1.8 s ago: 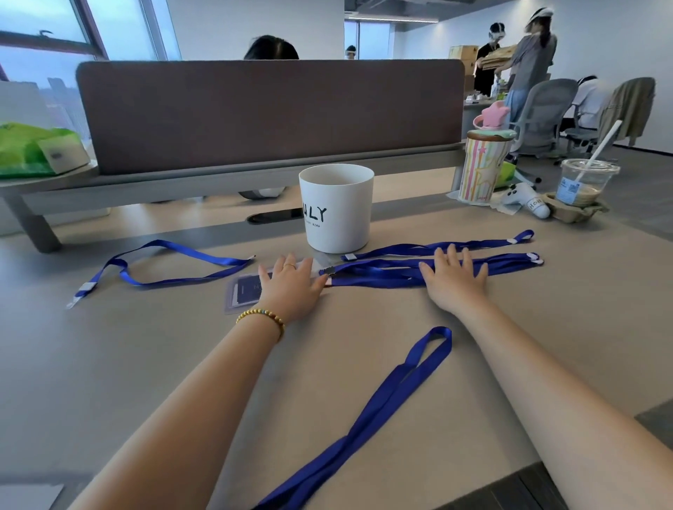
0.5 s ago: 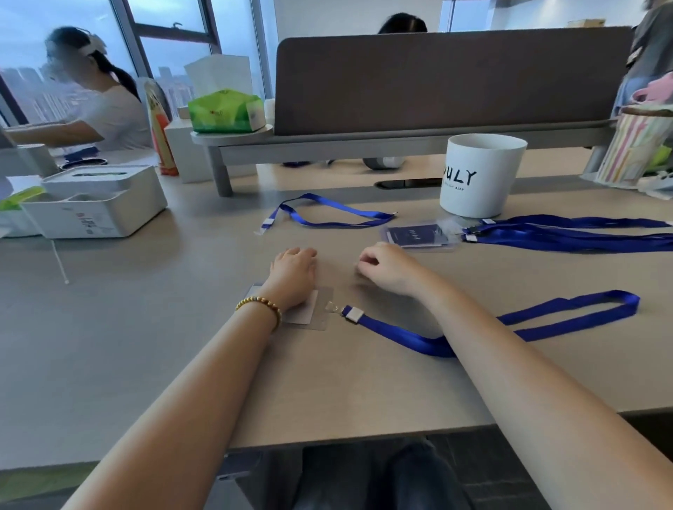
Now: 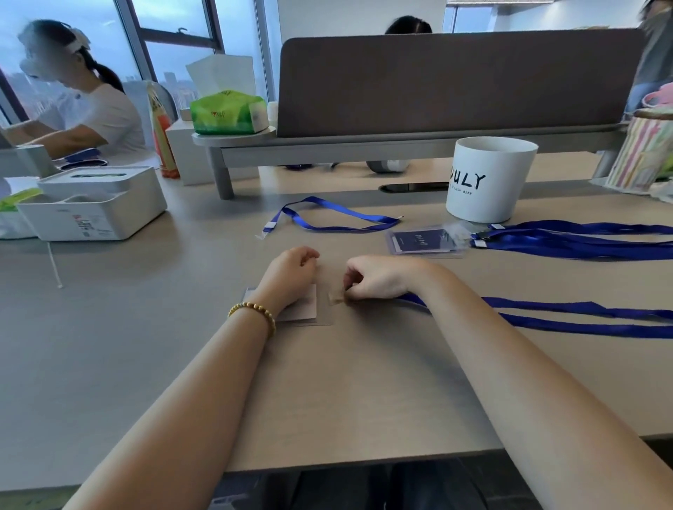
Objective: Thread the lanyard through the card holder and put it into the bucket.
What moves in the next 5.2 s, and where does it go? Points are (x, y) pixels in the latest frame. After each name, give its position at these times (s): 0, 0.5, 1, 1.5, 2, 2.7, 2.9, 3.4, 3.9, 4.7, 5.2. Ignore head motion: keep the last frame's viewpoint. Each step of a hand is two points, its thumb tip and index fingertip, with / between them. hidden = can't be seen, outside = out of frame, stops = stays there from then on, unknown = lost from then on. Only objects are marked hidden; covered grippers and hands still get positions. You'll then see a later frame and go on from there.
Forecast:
blue lanyard with metal clasp: (536, 315) (533, 314) (538, 323) (538, 321) (534, 322) (530, 321) (524, 320) (520, 319) (512, 317) (535, 320) (531, 319)
clear card holder with white card: (290, 305) (317, 292) (324, 285) (304, 275) (297, 272) (295, 276) (293, 276) (294, 274) (292, 274) (293, 275) (301, 282)
left hand: (311, 257)/(319, 253) (347, 263)/(346, 253) (350, 269)/(345, 268) (348, 270)/(350, 266) (338, 269)/(351, 260) (340, 261)/(340, 266) (341, 262)/(341, 268) (344, 263)/(343, 268) (330, 259)/(333, 268) (343, 279)/(340, 256) (345, 243)/(345, 244)
right hand: (343, 293)/(343, 290) (358, 260)/(354, 268) (357, 267)/(355, 276) (354, 267)/(352, 276) (355, 263)/(350, 268) (355, 262)/(346, 273) (354, 262)/(347, 272) (350, 267)/(345, 273) (353, 264)/(343, 272) (371, 256)/(375, 273) (352, 250)/(356, 243)

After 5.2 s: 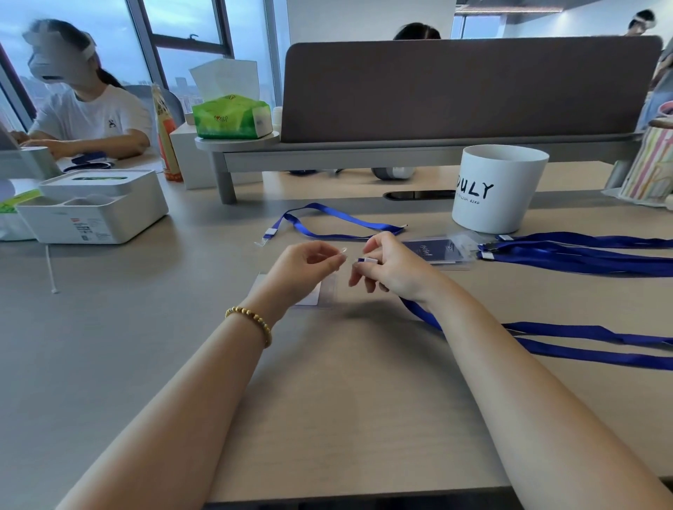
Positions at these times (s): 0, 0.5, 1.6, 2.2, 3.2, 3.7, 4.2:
blue lanyard with metal clasp: (542, 339) (415, 281) (508, 120) (524, 155) (529, 157) stops
blue lanyard with plastic clip: (330, 222) (330, 222) (330, 222) (330, 222) (330, 222) (326, 220) (315, 203)
left hand: (346, 253)/(346, 254) (285, 229)/(292, 221) (472, 110)/(473, 115) (499, 159)/(491, 162) (341, 227)/(353, 229) (281, 230)/(274, 220) (275, 209)/(278, 213)
right hand: (352, 260)/(358, 253) (411, 298)/(412, 300) (530, 95)/(529, 81) (533, 147)/(514, 145) (414, 221)/(392, 223) (325, 239)/(349, 215) (343, 216)/(347, 221)

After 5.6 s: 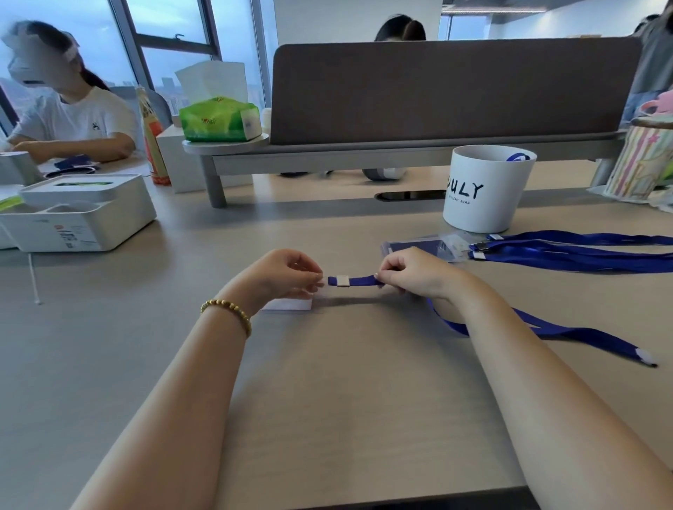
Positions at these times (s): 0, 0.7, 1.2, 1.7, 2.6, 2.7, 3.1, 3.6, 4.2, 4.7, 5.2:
blue lanyard with plastic clip: (494, 321) (539, 334) (532, 340) (522, 343) (525, 344) (525, 343) (525, 339) (522, 331) (521, 330) (522, 330) (524, 338)
clear card holder with white card: (286, 300) (295, 295) (317, 286) (311, 291) (326, 289) (329, 284) (316, 269) (310, 287) (311, 296) (319, 293) (306, 312)
left hand: (320, 277)/(321, 274) (322, 316)/(315, 274) (344, 298)/(324, 261) (338, 307)/(318, 267) (348, 311)/(332, 256) (351, 303)/(331, 248) (321, 244)/(313, 244) (332, 248)/(316, 271) (338, 257)/(322, 268) (339, 269)/(355, 261) (343, 272)/(337, 268)
right hand: (373, 273)/(377, 288) (358, 276)/(356, 284) (377, 259)/(368, 263) (370, 261)/(364, 266) (382, 259)/(369, 258) (378, 254)/(366, 257) (374, 259)/(364, 268) (355, 276)/(354, 291) (351, 277)/(341, 290) (356, 275)/(356, 271) (353, 272)/(352, 280)

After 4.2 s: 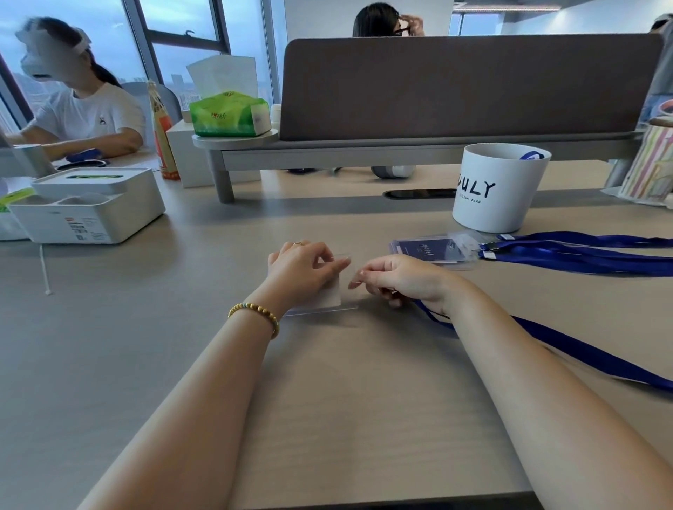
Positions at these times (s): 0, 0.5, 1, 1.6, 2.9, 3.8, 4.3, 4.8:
blue lanyard with plastic clip: (534, 331) (535, 331) (537, 339) (543, 344) (535, 339) (541, 341) (538, 343) (535, 339)
clear card holder with white card: (319, 292) (327, 289) (313, 308) (312, 310) (305, 331) (334, 331) stops
left hand: (347, 254)/(330, 265) (348, 266)/(364, 258) (352, 269)/(345, 265) (354, 275)/(336, 271) (355, 286)/(350, 288) (351, 277)/(352, 285) (351, 274)/(352, 282) (354, 278)/(354, 285)
right hand: (359, 274)/(349, 287) (364, 273)/(364, 268) (361, 269)/(361, 277) (358, 280)/(359, 287) (352, 278)/(347, 284) (359, 270)/(356, 280) (356, 270)/(353, 279) (355, 279)/(352, 284)

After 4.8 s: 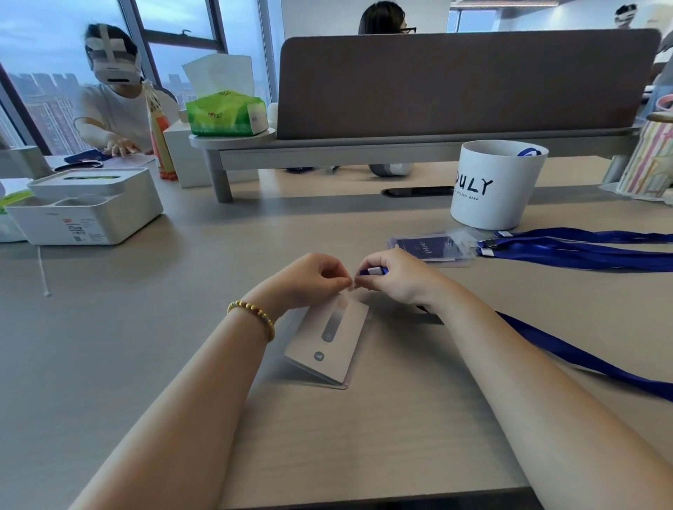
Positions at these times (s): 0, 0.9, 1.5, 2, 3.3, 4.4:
blue lanyard with plastic clip: (532, 335) (550, 341) (549, 340) (603, 364) (631, 235) (601, 249)
clear card holder with white card: (329, 333) (333, 332) (336, 307) (329, 276) (434, 253) (438, 248)
left hand: (352, 277)/(352, 284) (360, 278)/(360, 285) (372, 285)/(345, 242) (340, 279)/(370, 256) (459, 249)/(473, 217) (483, 251)/(474, 232)
right hand: (353, 278)/(350, 282) (358, 280)/(356, 289) (374, 269)/(375, 277) (396, 276)/(400, 284) outside (606, 250)/(613, 241)

